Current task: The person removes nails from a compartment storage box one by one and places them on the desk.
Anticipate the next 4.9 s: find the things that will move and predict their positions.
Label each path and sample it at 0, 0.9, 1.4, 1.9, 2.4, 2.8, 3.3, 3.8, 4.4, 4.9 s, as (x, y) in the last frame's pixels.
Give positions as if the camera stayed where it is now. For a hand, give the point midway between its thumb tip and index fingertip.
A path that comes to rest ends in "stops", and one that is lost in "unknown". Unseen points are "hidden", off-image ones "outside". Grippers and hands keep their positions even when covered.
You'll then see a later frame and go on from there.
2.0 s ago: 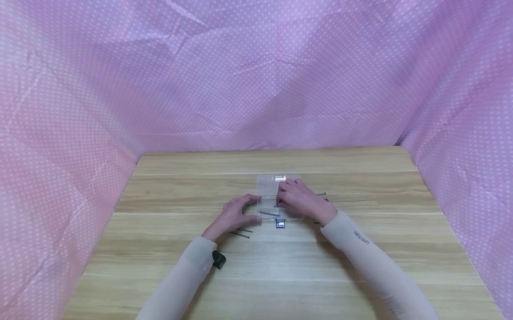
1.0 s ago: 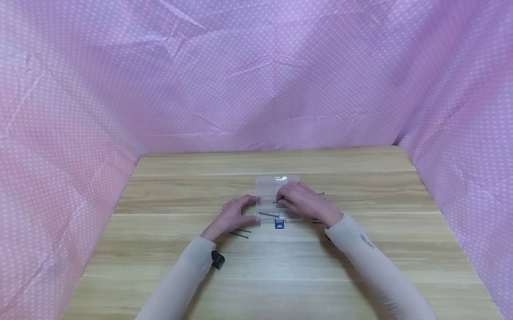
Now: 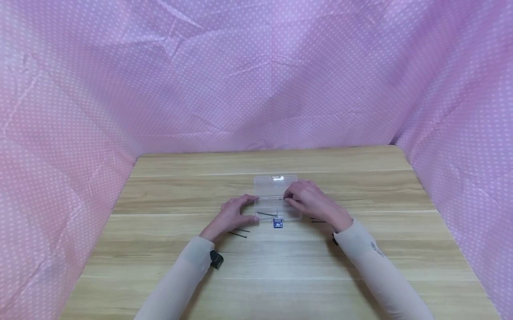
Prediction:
dark metal nail: (289, 198) (299, 198) (305, 199) (311, 203) (315, 208) (318, 213) (319, 221) (319, 224) (319, 225) hidden
right hand: (284, 202) (295, 203) (302, 203) (309, 205) (315, 210) (319, 218) (319, 223) (318, 226) (319, 226) (313, 217)

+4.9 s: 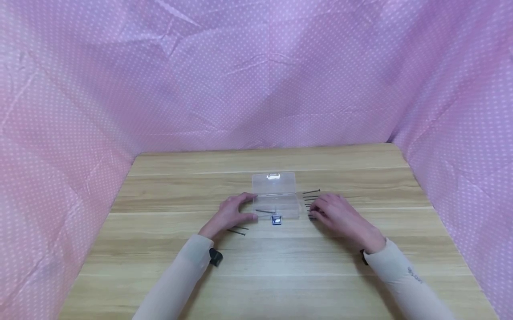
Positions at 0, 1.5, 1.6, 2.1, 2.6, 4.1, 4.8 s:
left hand: (255, 208) (255, 209) (256, 208) (259, 210) (264, 214) (269, 215) (266, 210)
right hand: (311, 215) (287, 209) stops

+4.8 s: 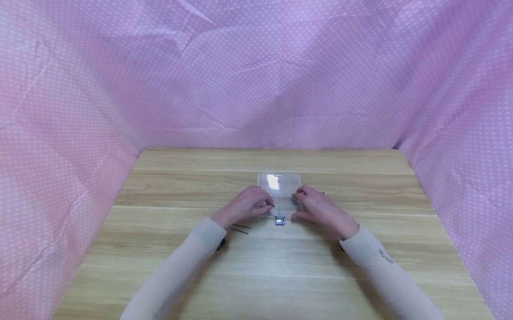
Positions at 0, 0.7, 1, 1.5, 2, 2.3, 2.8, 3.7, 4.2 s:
dark metal nail: (267, 205) (258, 207) (253, 209) (246, 211) (242, 213) (241, 215) (241, 216) (243, 221) (244, 220)
left hand: (270, 209) (262, 212) (256, 214) (249, 217) (245, 218) (245, 218) (245, 220) (245, 222) (254, 213)

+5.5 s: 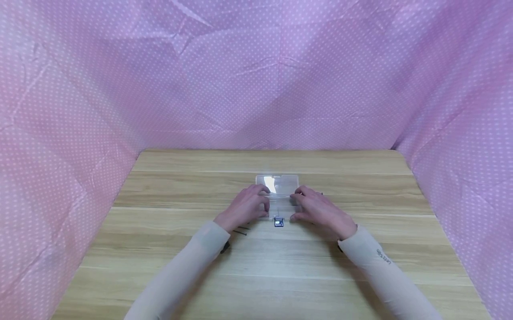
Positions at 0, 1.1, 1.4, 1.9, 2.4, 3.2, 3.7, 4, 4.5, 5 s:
dark metal nail: hidden (270, 213) (271, 216) (272, 217) hidden hidden (271, 210) (267, 206) (262, 204) (255, 205)
left hand: (266, 216) (269, 217) (271, 218) (273, 219) (272, 219) (274, 216) (272, 215) (269, 210) (265, 208) (258, 209)

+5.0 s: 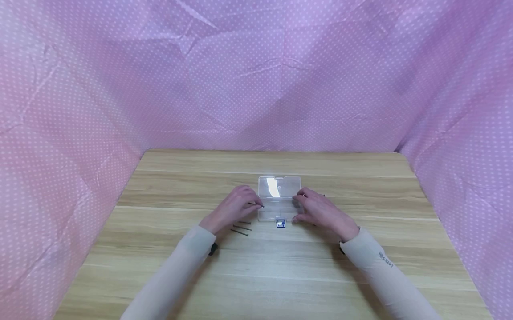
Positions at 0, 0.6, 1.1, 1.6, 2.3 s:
dark metal nail: (256, 204) (247, 208) (243, 213) (243, 216) (244, 217)
left hand: (260, 209) (249, 212) (245, 217) stops

